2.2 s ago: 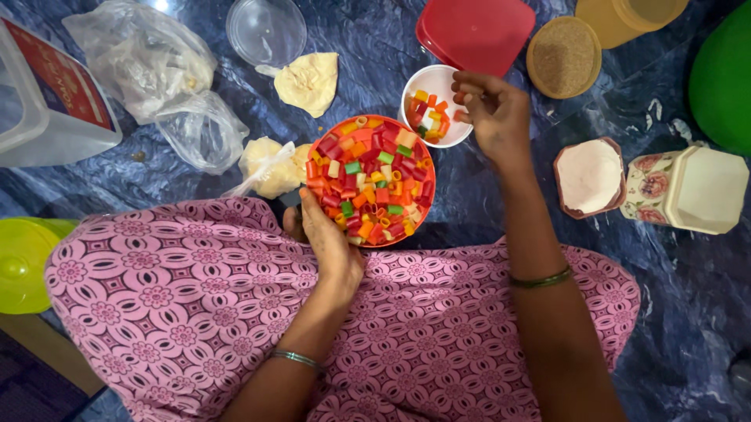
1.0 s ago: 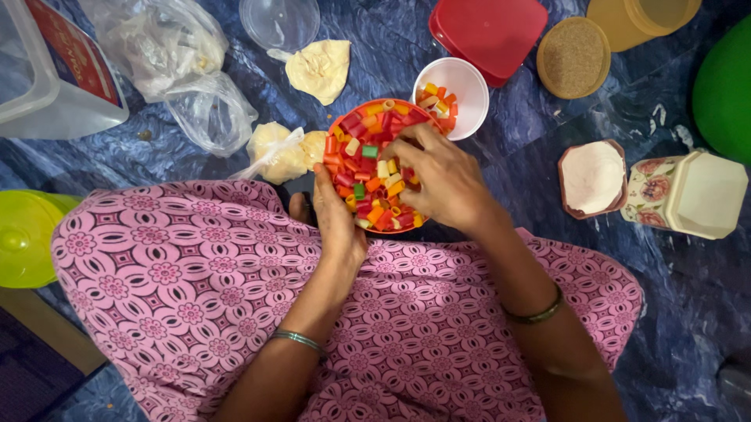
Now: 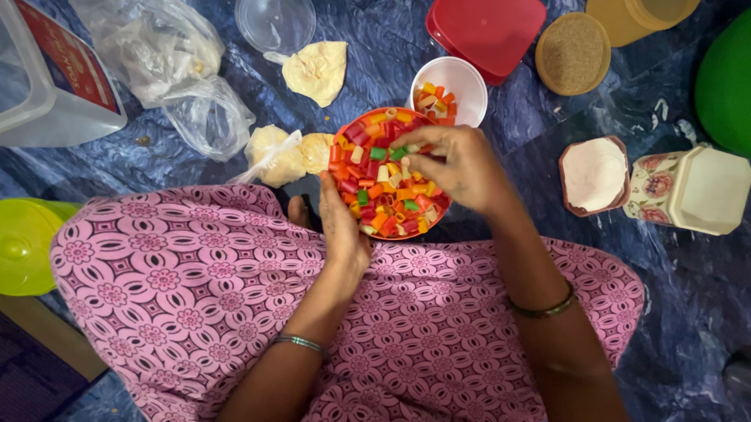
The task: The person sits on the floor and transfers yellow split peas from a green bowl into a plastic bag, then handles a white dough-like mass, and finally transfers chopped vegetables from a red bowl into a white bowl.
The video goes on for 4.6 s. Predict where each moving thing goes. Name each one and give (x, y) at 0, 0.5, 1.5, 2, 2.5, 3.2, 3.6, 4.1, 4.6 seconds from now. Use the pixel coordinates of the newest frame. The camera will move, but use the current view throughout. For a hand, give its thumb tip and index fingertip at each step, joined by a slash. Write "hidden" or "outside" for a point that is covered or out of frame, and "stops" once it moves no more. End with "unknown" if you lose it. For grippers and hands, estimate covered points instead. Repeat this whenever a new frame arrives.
red bowl of colorful pieces: (391, 173) (395, 185) (403, 187) (404, 186) (403, 187) (393, 174) (396, 174) stops
small green tube piece: hidden (421, 160) (428, 161) (431, 162) (430, 162) (419, 147) (454, 113) (463, 101) (463, 101)
left hand: (321, 176)/(340, 165) (324, 186)/(347, 172) (331, 185)/(353, 176) (333, 184)/(355, 174) (333, 184)/(355, 172) (321, 176)/(344, 161) stops
right hand: (405, 162)/(400, 146) (472, 96)/(468, 80) (465, 95)/(456, 80) (469, 92)/(463, 77) (454, 99)/(451, 89) (420, 157)/(426, 140) (446, 126)/(455, 112) (447, 147)/(440, 122) (442, 137)/(447, 123)

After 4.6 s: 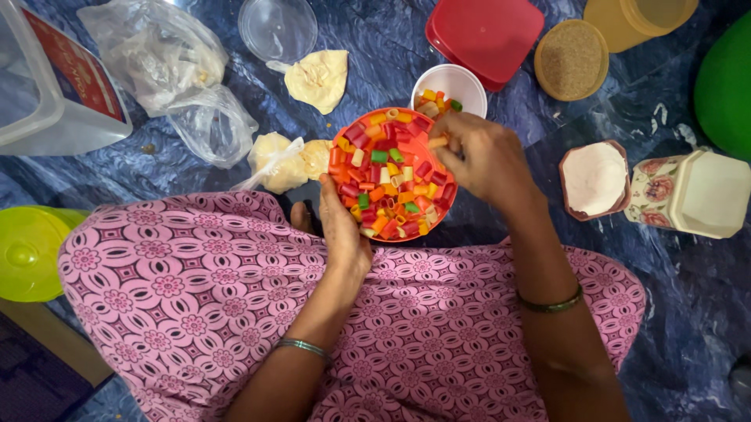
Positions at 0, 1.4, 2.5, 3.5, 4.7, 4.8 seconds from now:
red bowl of colorful pieces: (393, 173) (384, 163) (383, 163) (391, 154) (395, 167) (395, 166)
left hand: (319, 177)/(342, 162) (312, 175)/(335, 159) (311, 173)/(332, 157) (316, 160)/(346, 146) (322, 165)/(352, 155) (323, 166)/(353, 157)
right hand: (437, 142)/(441, 128) (444, 164)/(441, 139) (437, 159)/(439, 142) (457, 132)/(443, 137) (406, 189)/(398, 164) (410, 180)/(403, 162)

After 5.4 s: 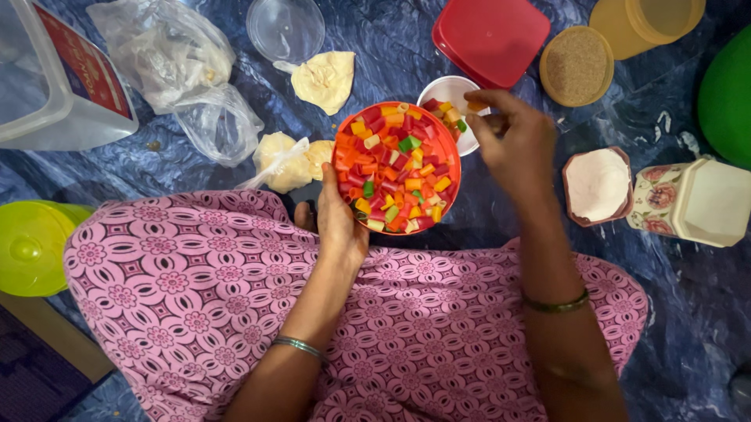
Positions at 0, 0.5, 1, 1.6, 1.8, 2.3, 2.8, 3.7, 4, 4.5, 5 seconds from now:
right hand: (469, 117)/(471, 99) (432, 180)/(423, 161) (434, 172)/(427, 158) (444, 171)/(439, 157) (442, 166)/(435, 155) (448, 151)/(449, 133) (429, 170)/(438, 155) (437, 147)/(439, 129) (463, 125)/(477, 102) (423, 153)/(416, 140) (463, 132)/(462, 120)

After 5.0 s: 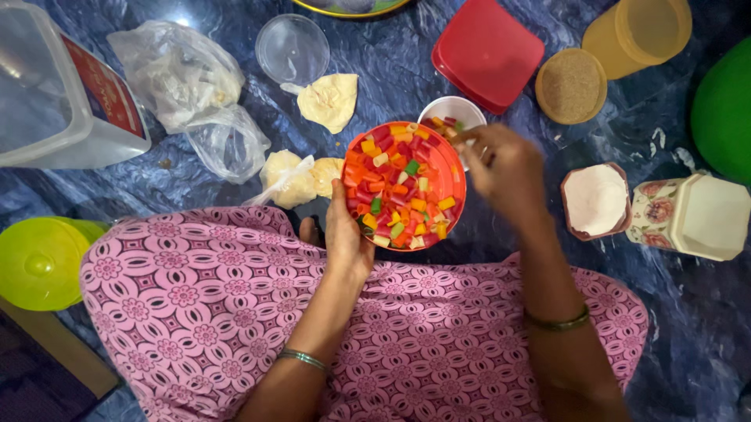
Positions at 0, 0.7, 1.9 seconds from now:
right hand: (461, 148)/(460, 137) (430, 166)/(435, 160) (472, 144)/(475, 128)

